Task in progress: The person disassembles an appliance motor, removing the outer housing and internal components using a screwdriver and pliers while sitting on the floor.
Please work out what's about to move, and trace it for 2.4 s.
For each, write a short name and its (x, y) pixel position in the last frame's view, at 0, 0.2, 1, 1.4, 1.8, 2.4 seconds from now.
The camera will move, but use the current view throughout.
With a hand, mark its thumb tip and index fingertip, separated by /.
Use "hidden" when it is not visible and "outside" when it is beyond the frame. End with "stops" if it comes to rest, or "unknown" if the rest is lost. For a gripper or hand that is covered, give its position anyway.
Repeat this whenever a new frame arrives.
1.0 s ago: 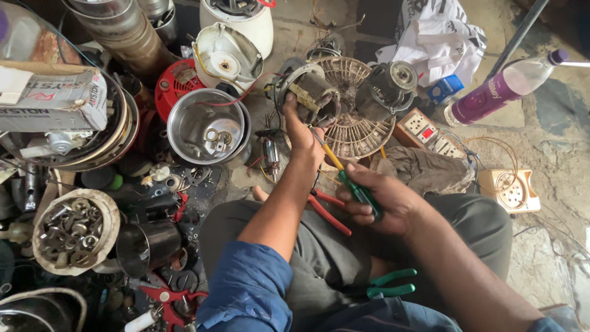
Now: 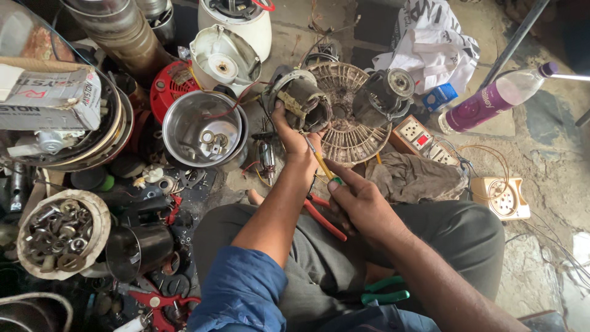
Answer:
green and yellow screwdriver: (332, 178) (332, 177) (343, 174) (343, 173) (339, 170) (333, 174)
right hand: (331, 187)/(327, 163) (330, 189)/(328, 163) (347, 172)/(336, 182) (345, 174)/(336, 179) (341, 176)/(345, 159) (332, 188)/(335, 168)

